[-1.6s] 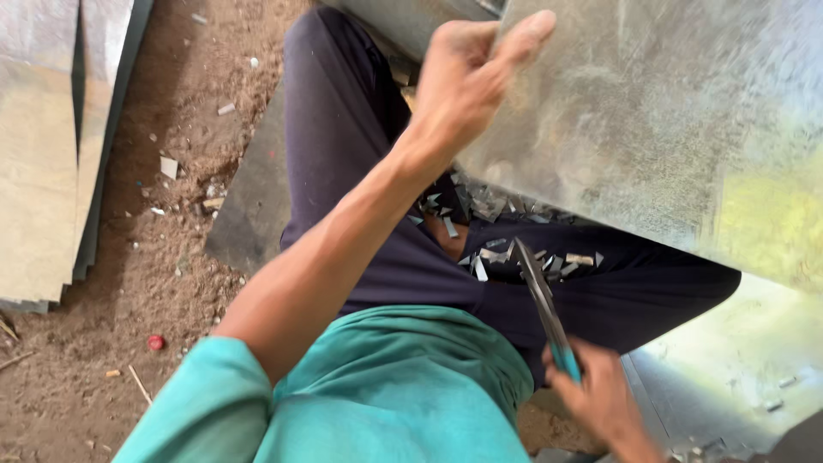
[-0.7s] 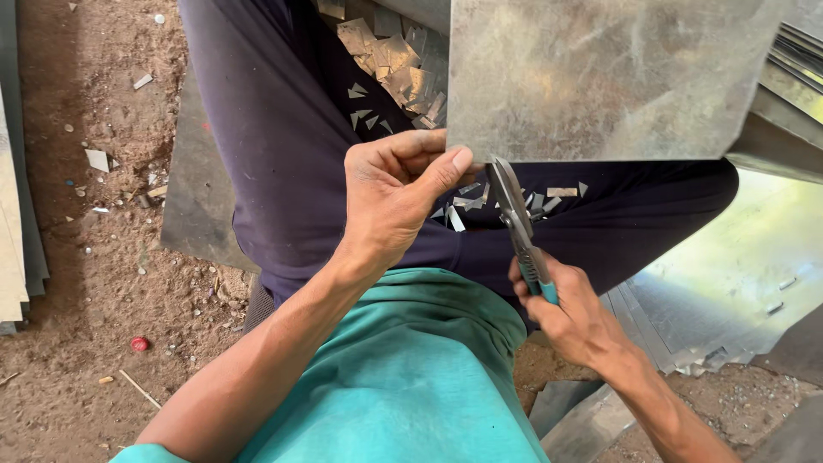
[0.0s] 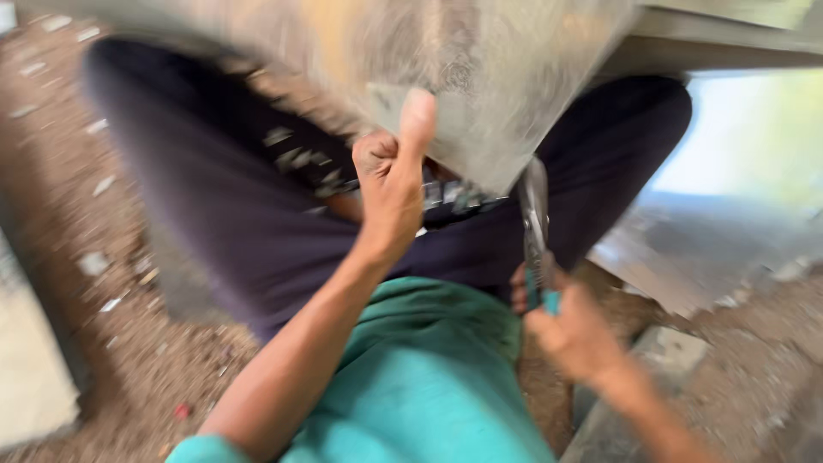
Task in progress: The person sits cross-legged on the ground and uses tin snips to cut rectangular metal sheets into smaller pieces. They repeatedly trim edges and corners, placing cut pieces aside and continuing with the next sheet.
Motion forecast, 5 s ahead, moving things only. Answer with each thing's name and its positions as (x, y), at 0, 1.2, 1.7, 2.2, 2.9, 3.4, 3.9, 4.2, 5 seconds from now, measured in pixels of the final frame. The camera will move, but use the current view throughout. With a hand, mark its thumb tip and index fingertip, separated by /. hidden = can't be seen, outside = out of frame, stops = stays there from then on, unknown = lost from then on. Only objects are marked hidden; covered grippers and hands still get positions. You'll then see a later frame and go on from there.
tin snips with teal handles: (536, 244) (493, 277) (461, 241) (495, 275) (553, 262) (560, 248) (529, 266) (523, 277) (519, 260)
galvanized metal sheet with red stamp: (450, 58) (448, 79) (413, 62) (425, 80) (474, 54) (444, 18) (424, 20) (393, 25) outside
left hand: (426, 96)/(405, 167) (390, 183)/(376, 178) (387, 210)/(359, 140) (383, 205)/(374, 205) (576, 185)/(579, 179) (528, 158)/(525, 158) (533, 187)/(523, 197) (428, 161)/(416, 167) outside
right hand: (526, 312)/(513, 280) (508, 353)/(478, 305) (482, 311)/(462, 276) (512, 329)/(508, 324) (517, 320)/(512, 280) (581, 298)/(595, 290) (514, 319)/(510, 311) (512, 326)/(513, 313) unknown

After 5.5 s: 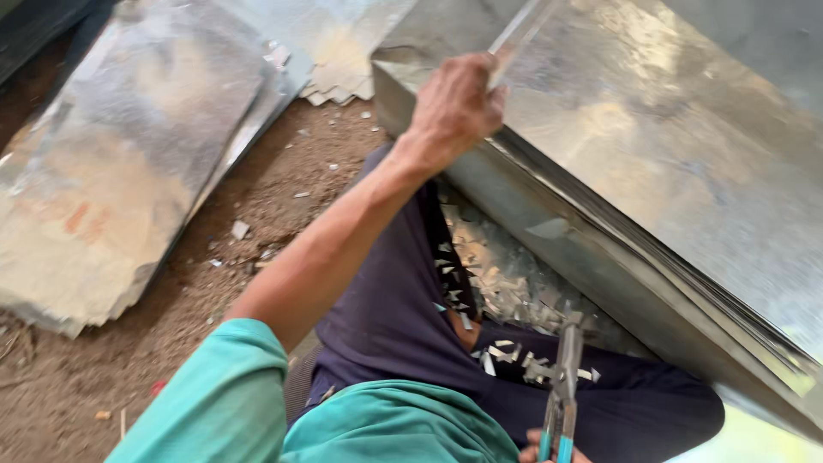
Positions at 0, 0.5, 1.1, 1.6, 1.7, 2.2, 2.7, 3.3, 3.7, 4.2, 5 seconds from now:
tin snips with teal handles: (563, 392) (556, 357) (605, 420) (594, 343) (582, 344) (557, 321) (567, 317) (535, 437) (538, 423) (544, 423) (544, 312)
galvanized metal sheet with wrinkled patch: (682, 161) (721, 164) (721, 164) (721, 164) (721, 164) (690, 170) (664, 192) (679, 172) (708, 176) (680, 166) (644, 213)
left hand: (496, 90)/(496, 68) (567, 312)/(570, 346) (613, 394)/(602, 421) (598, 302)/(594, 307) (557, 221)/(556, 222) (492, 229)/(500, 217) (504, 218)/(483, 206) (512, 209)/(505, 201) (515, 199)/(514, 213) (532, 122)/(514, 155) (536, 228)/(537, 231)
right hand: (536, 447)/(530, 420) (521, 434)/(521, 420) (602, 433)/(585, 402) (527, 414)/(520, 378) (535, 408)/(528, 383) (583, 383)/(554, 336) (600, 364)/(598, 350) outside outside/(530, 460) outside/(537, 457) (541, 370)/(528, 349)

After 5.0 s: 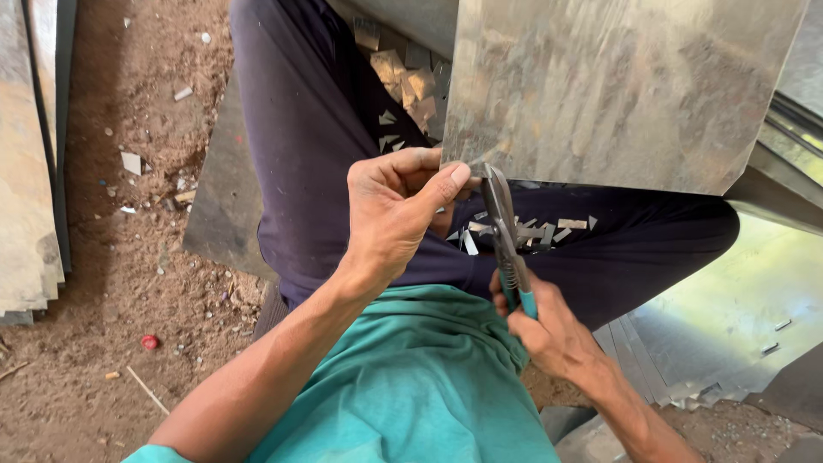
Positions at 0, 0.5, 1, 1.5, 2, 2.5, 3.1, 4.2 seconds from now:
tin snips with teal handles: (507, 244) (507, 245) (566, 273) (568, 279) (568, 266) (523, 297) (477, 260) (577, 292)
galvanized metal sheet with wrinkled patch: (617, 84) (614, 99) (481, 50) (473, 51) (471, 49) (570, 83) (556, 67) (534, 56)
left hand: (464, 167)/(469, 165) (484, 57)/(465, 111) (600, 172)/(594, 163) (600, 180)/(594, 170) (603, 185)/(603, 176) (466, 166)/(465, 142) (435, 212)/(430, 127) (634, 236)/(631, 234)
right hand: (515, 319)/(497, 291) (535, 306)/(530, 302) (528, 340)/(517, 306) (535, 345)/(522, 313) (535, 329)/(522, 313) (523, 372)/(494, 318) (495, 344)/(461, 291) (529, 342)/(525, 303)

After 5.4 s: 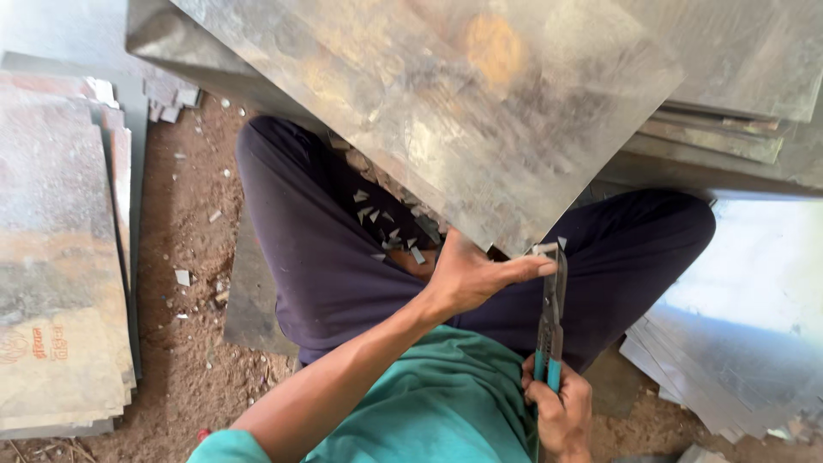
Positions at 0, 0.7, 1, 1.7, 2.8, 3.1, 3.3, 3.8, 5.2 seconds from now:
tin snips with teal handles: (550, 322) (558, 338) (482, 305) (477, 275) (560, 306) (536, 318) (551, 333) (548, 320) (495, 309)
galvanized metal sheet with wrinkled patch: (450, 96) (493, 56) (468, 68) (389, 116) (500, 123) (461, 58) (464, 77) (541, 150) (374, 157)
left hand: (539, 265)/(523, 230) (336, 185)/(358, 168) (385, 208)/(394, 194) (376, 156)/(388, 194) (530, 217)/(533, 215) (526, 226)/(515, 225) (512, 243)/(508, 235) (568, 252)/(564, 242) (402, 260)/(389, 211)
right hand: (537, 384)/(528, 371) (521, 390)/(515, 374) (485, 386)/(467, 351) (489, 341)/(492, 342) (550, 357)/(552, 351) (542, 369)/(544, 352) (533, 383)/(526, 373) (512, 374)/(504, 343) (514, 381)/(489, 339)

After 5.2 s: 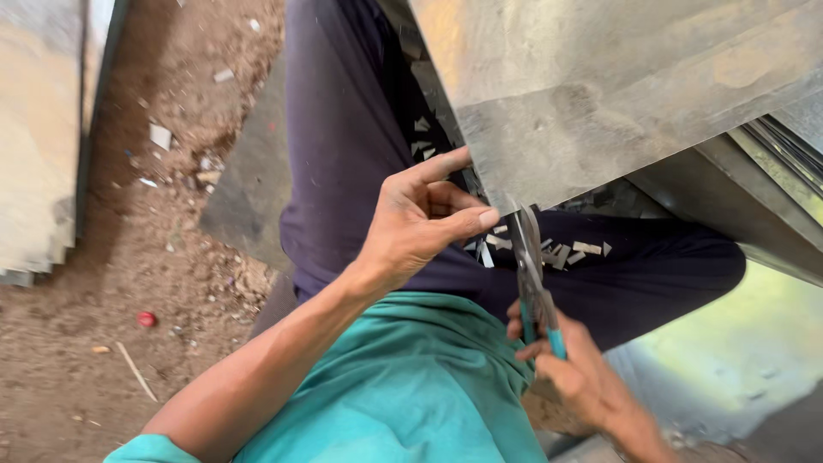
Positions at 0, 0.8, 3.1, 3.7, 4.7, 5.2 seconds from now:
tin snips with teal handles: (532, 286) (565, 322) (521, 275) (492, 285) (488, 279) (485, 275)
galvanized metal sheet with wrinkled patch: (604, 77) (592, 94) outside (56, 170) stops
plain galvanized metal sheet: outside outside outside outside (817, 75) (666, 65)
left hand: (484, 210)/(476, 148) (516, 239)/(507, 227) (107, 192)/(73, 143) outside (787, 358)/(800, 291) (457, 171)/(466, 170)
right hand: (539, 362)/(512, 313) (561, 393)/(552, 363) (482, 319)/(479, 312) (481, 333)/(476, 329) (495, 336)/(482, 325) (473, 346)/(454, 304)

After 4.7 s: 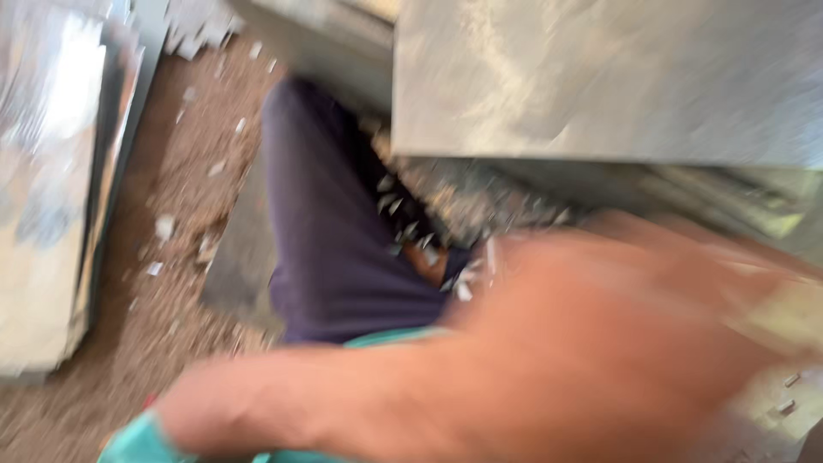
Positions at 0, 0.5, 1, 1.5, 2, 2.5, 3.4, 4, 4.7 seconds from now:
tin snips with teal handles: (475, 303) (463, 297) (467, 282) (534, 299) (529, 282) (523, 296) (554, 289) (505, 329) (493, 266)
plain galvanized metal sheet: (604, 77) (544, 90) (523, 103) (447, 119) (436, 133) (407, 100) (495, 139) (412, 139) (434, 107)
left hand: (678, 305)/(649, 241) (405, 207)/(416, 205) (402, 176)/(393, 205) (515, 213)/(523, 212) (517, 217)/(524, 212) (517, 195)/(504, 196) (569, 227)/(571, 224) (397, 194)/(397, 186) (400, 231)/(396, 188)
right hand: (497, 359)/(484, 351) (459, 365)/(441, 330) (466, 338)/(463, 337) (494, 362)/(489, 315) (499, 344)/(493, 310) (518, 338)/(522, 329) (518, 342)/(511, 328) (509, 401)/(490, 361) (512, 325)/(518, 323)

